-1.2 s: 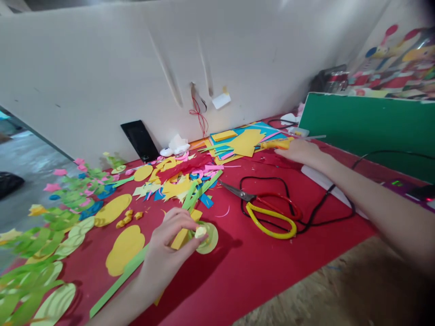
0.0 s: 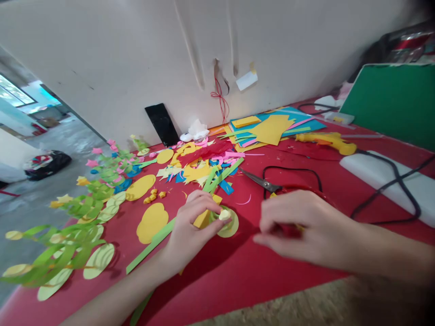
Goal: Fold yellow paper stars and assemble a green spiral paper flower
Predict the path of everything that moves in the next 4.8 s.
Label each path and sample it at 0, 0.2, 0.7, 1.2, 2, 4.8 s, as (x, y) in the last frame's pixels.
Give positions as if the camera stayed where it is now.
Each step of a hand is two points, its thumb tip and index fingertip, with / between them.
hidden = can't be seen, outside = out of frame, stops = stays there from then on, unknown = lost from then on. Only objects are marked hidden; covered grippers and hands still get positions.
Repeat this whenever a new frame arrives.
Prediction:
green spiral paper flower with pale yellow star and base: (226, 220) (226, 221) (226, 220) (224, 222) (208, 182) (208, 193)
left hand: (227, 218)/(223, 218) (228, 218)/(222, 219) (228, 217)/(222, 219) (219, 223)/(214, 210) (211, 210)/(182, 206) (210, 229)/(178, 223)

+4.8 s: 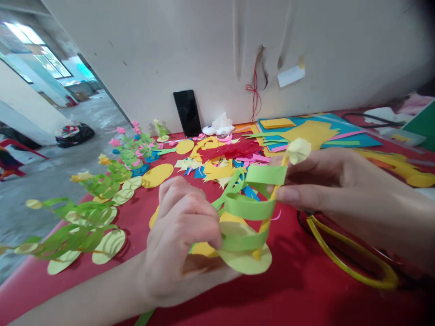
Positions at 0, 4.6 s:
green spiral paper flower with pale yellow star and base: (257, 210) (252, 263)
left hand: (251, 257)/(221, 248) (229, 323)/(231, 313)
right hand: (274, 200)/(277, 201) (276, 267)/(253, 268)

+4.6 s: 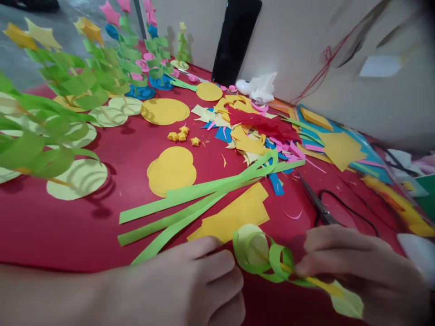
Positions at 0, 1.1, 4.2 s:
left hand: (235, 312)/(233, 298) (225, 302)/(239, 290) unknown
right hand: (312, 276)/(296, 275) (319, 286)/(304, 274) (314, 271)/(297, 277)

